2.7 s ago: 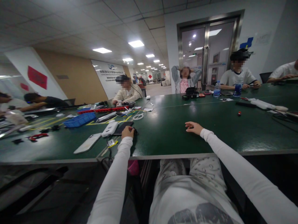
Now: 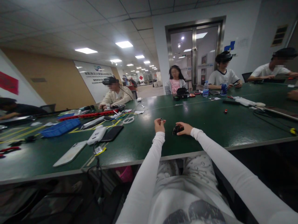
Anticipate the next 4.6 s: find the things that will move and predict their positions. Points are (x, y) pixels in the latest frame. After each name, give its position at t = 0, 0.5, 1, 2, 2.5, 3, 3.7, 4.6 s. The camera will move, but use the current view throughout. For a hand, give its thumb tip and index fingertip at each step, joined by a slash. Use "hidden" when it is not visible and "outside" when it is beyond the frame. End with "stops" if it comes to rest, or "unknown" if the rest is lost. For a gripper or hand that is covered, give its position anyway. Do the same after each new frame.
small black plastic part: (161, 121) (175, 126) (138, 131) (130, 133) (130, 133) (131, 134) (137, 133) (174, 128)
left hand: (162, 121)/(161, 119) (174, 128)/(175, 125) (138, 131)/(138, 128) (129, 133)/(128, 131) (130, 133)/(129, 132) (130, 133)/(128, 133) (136, 132)/(135, 132) (177, 129)/(177, 127)

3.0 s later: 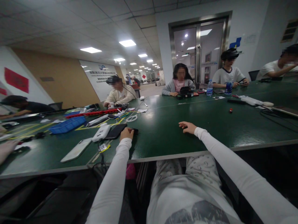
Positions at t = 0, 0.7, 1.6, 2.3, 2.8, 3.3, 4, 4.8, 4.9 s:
small black plastic part: (134, 131) (140, 131) (177, 127) (173, 120) (164, 125) (130, 132) (130, 133) (153, 129) (162, 129)
left hand: (133, 130)/(131, 130) (139, 130)/(138, 130) (180, 128)/(180, 126) (174, 122)/(173, 120) (164, 127)/(164, 124) (129, 132)/(128, 129) (130, 133)/(129, 131) (154, 130)/(154, 128) (162, 129)/(162, 127)

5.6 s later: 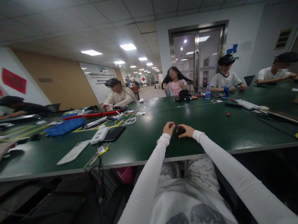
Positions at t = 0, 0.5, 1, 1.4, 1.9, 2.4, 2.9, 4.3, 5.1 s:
small black plastic part: (173, 124) (176, 126) (160, 128) (129, 134) (128, 135) (128, 135) (128, 135) (157, 132) (162, 120)
left hand: (174, 125)/(174, 124) (175, 127)/(175, 125) (159, 128)/(160, 126) (129, 133)/(128, 131) (128, 134)/(127, 133) (127, 134)/(126, 133) (127, 134)/(126, 133) (157, 132)/(158, 130) (164, 122)/(163, 121)

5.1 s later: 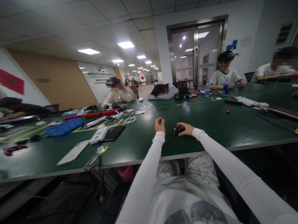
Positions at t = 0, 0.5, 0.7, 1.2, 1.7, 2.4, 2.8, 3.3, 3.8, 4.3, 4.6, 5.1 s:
small black plastic part: (162, 119) (175, 127) (168, 127) (128, 134) (128, 134) (129, 134) (133, 134) (176, 128) (170, 121) (169, 121) (177, 126) (132, 132)
left hand: (163, 120)/(162, 119) (175, 128)/(175, 125) (167, 128)/(168, 125) (127, 133)/(126, 131) (128, 133)/(127, 133) (130, 134)/(129, 132) (134, 134)/(134, 132) (176, 129)/(176, 127) (172, 122)/(170, 120) (170, 121)/(169, 119) (176, 128)/(177, 124) (132, 132)/(131, 130)

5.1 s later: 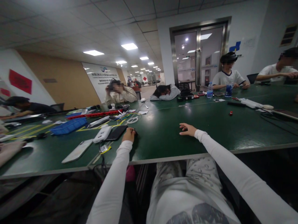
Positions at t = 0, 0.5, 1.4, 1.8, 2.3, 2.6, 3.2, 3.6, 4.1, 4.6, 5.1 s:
small black plastic part: (135, 132) (131, 134) (132, 134) (132, 134) (133, 135) (134, 135) (174, 129) (177, 129) (165, 121) (179, 127) (148, 130)
left hand: (135, 131)/(134, 129) (129, 133)/(128, 131) (133, 134)/(132, 133) (133, 134)/(131, 133) (133, 134)/(131, 134) (134, 134)/(132, 134) (176, 130)/(176, 129) (180, 131)/(180, 129) (167, 121)/(166, 121) (179, 127)/(178, 125) (148, 130)/(148, 128)

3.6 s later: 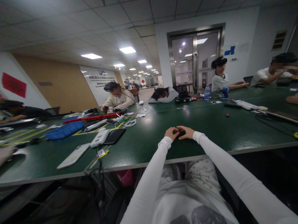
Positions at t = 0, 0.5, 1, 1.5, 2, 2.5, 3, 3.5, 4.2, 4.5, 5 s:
small black plastic part: (176, 131) (163, 124) (177, 129) (146, 133) (128, 138) (129, 138) (130, 138) (131, 139) (177, 131) (175, 131) (161, 123)
left hand: (179, 133)/(178, 131) (165, 124)/(165, 124) (177, 130)/(176, 127) (147, 133)/(147, 131) (128, 136)/(127, 135) (130, 136)/(127, 136) (130, 136)/(127, 136) (132, 137)/(131, 136) (179, 133)/(179, 131) (177, 132)/(178, 130) (163, 123)/(162, 121)

